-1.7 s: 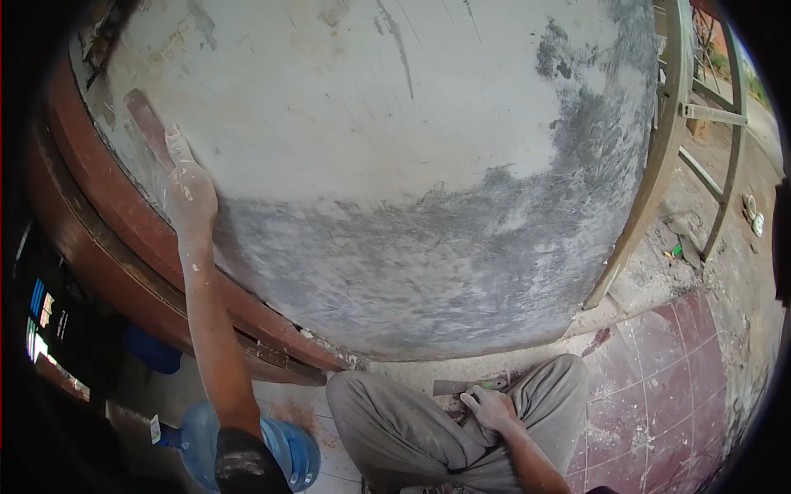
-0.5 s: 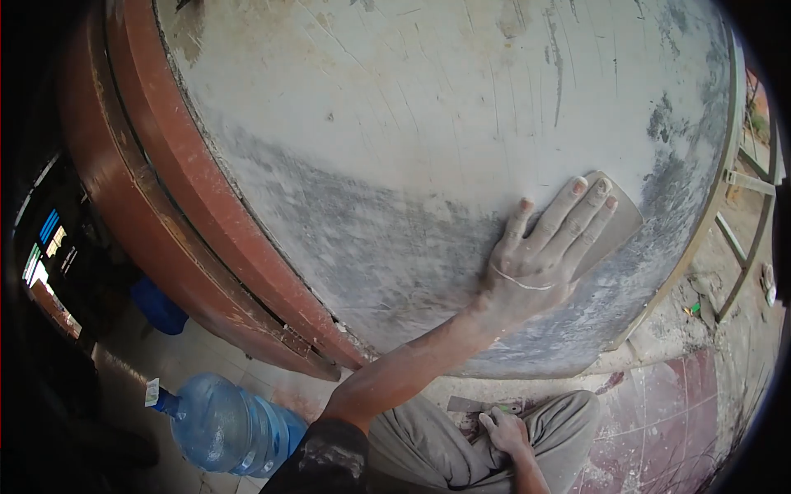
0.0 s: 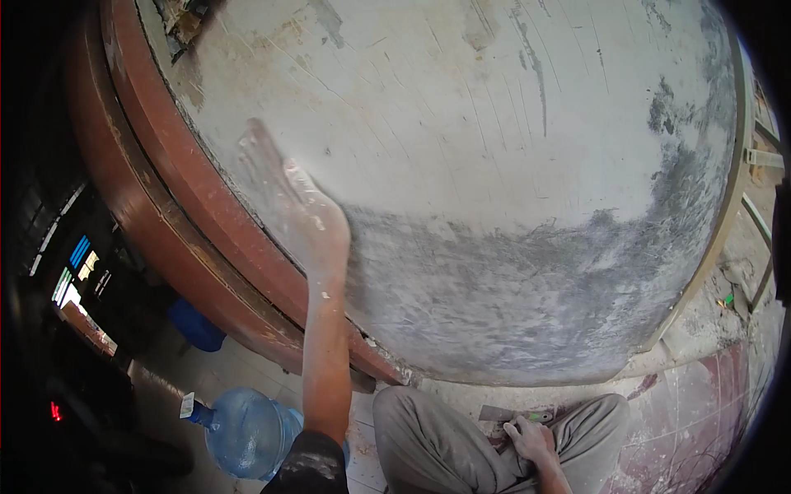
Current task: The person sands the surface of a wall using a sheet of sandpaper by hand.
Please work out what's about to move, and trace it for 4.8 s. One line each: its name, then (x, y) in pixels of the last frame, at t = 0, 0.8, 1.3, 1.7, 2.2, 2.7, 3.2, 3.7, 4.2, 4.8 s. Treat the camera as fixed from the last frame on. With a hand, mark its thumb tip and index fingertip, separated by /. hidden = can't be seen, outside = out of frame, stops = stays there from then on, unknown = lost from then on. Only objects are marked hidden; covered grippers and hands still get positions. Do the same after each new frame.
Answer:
folded sheet of sandpaper: (265, 158) (357, 196) (689, 173) (372, 148) (647, 289) (609, 254) (625, 154) outside outside outside
left hand: (292, 159)/(255, 124) (376, 217)/(351, 173) (677, 198)/(699, 150) (388, 178)/(370, 115) (621, 300)/(653, 275) (590, 255)/(631, 243) (593, 155)/(639, 139) (585, 162)/(637, 153) outside (423, 44)/outside

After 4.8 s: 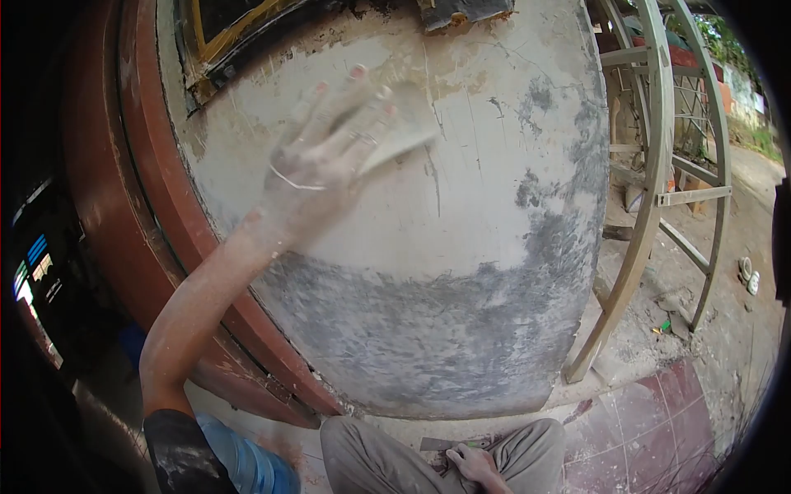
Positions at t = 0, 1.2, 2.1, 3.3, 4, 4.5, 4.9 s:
folded sheet of sandpaper: (386, 126) (301, 223) (324, 188) (491, 387) (499, 391) (449, 269) (507, 372)
left hand: (368, 156)/(394, 117) (301, 246)/(303, 211) (338, 213)/(333, 176) (481, 392)/(511, 382) (485, 399)/(515, 388) (442, 294)/(446, 260) (481, 374)/(503, 360)

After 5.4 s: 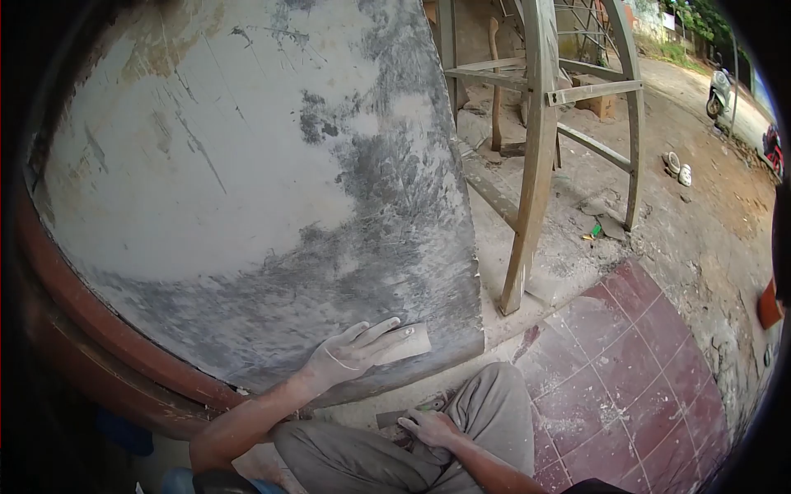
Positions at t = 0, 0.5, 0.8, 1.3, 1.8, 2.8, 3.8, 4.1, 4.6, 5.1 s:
folded sheet of sandpaper: (398, 343) (371, 326) (161, 253) (169, 307) (310, 311) (360, 401) (216, 166) (238, 164) (203, 127) (237, 217)
left hand: (370, 345)/(395, 331) (347, 339)/(367, 318) (221, 268)/(181, 234) (238, 301)/(174, 279) (339, 327)/(302, 301) (359, 413)/(357, 407) (386, 404)/(385, 387) (399, 395)/(408, 381) (398, 396)/(405, 378) (403, 400)/(411, 385)
right hand: (402, 419)/(410, 419) (400, 425)/(411, 424) (400, 424)/(409, 423) (400, 425)/(412, 426) (403, 420)/(411, 417) (373, 412)/(345, 393) (222, 232)/(220, 149) (252, 228)/(232, 159) (193, 160)/(203, 77) (249, 273)/(224, 226)

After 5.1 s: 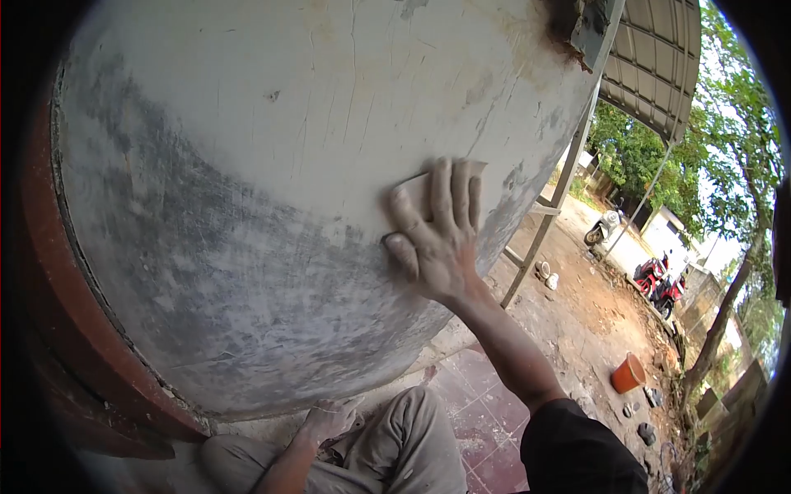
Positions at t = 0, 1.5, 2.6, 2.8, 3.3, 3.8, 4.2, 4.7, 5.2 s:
folded sheet of sandpaper: (440, 194) (426, 257) (457, 217) (467, 215) (477, 204) (369, 249) (428, 234) (490, 202) (521, 160)
left hand: (353, 413)/(360, 399) (354, 412)/(353, 414) stops
right hand: (384, 243)/(387, 185) (359, 314)/(395, 242) (365, 264)/(429, 183) (372, 270)/(413, 193) (384, 246)/(461, 168) (344, 312)/(352, 224) (368, 295)/(399, 215) (410, 235)/(478, 175) (489, 170)/(512, 137)

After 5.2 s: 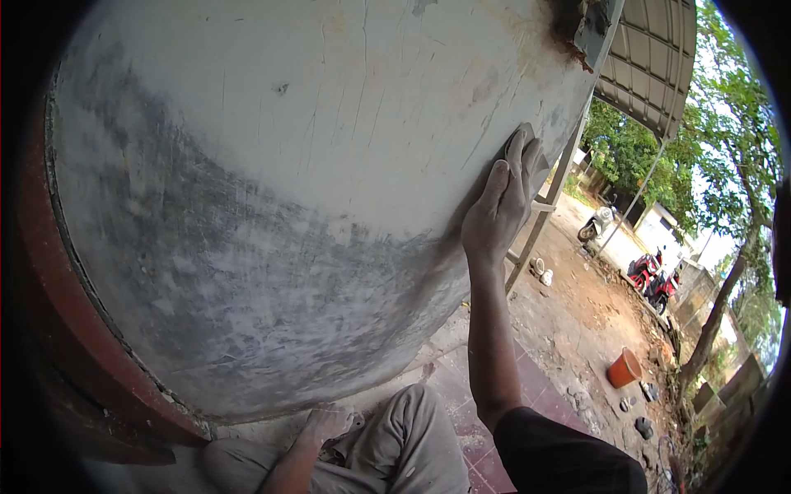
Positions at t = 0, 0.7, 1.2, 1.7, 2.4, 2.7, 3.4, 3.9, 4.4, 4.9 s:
folded sheet of sandpaper: (524, 158) (431, 195) (431, 207) (469, 196) (506, 202) (511, 212) (496, 237) (461, 251) (409, 310) (506, 217)
right hand: (492, 167)/(515, 135) (393, 228)/(398, 182) (400, 234)/(402, 188) (430, 214)/(447, 173) (487, 209)/(499, 181) (499, 213)/(506, 183) (458, 255)/(466, 226) (441, 264)/(447, 235) (421, 326)/(403, 318) (478, 238)/(485, 211)

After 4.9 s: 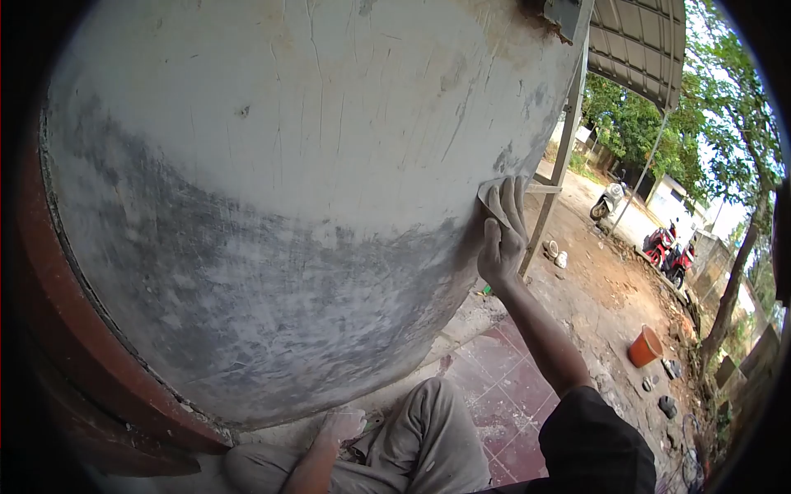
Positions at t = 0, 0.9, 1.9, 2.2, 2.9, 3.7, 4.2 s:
folded sheet of sandpaper: (499, 204) (433, 278) (457, 220) (467, 209) (440, 242) (421, 285) (423, 291)
right hand: (473, 228)/(476, 200) (444, 290)/(425, 290) (446, 236)/(447, 203) (441, 222)/(451, 189) (424, 254)/(431, 225) (415, 293)/(416, 271) (417, 305)/(408, 287)

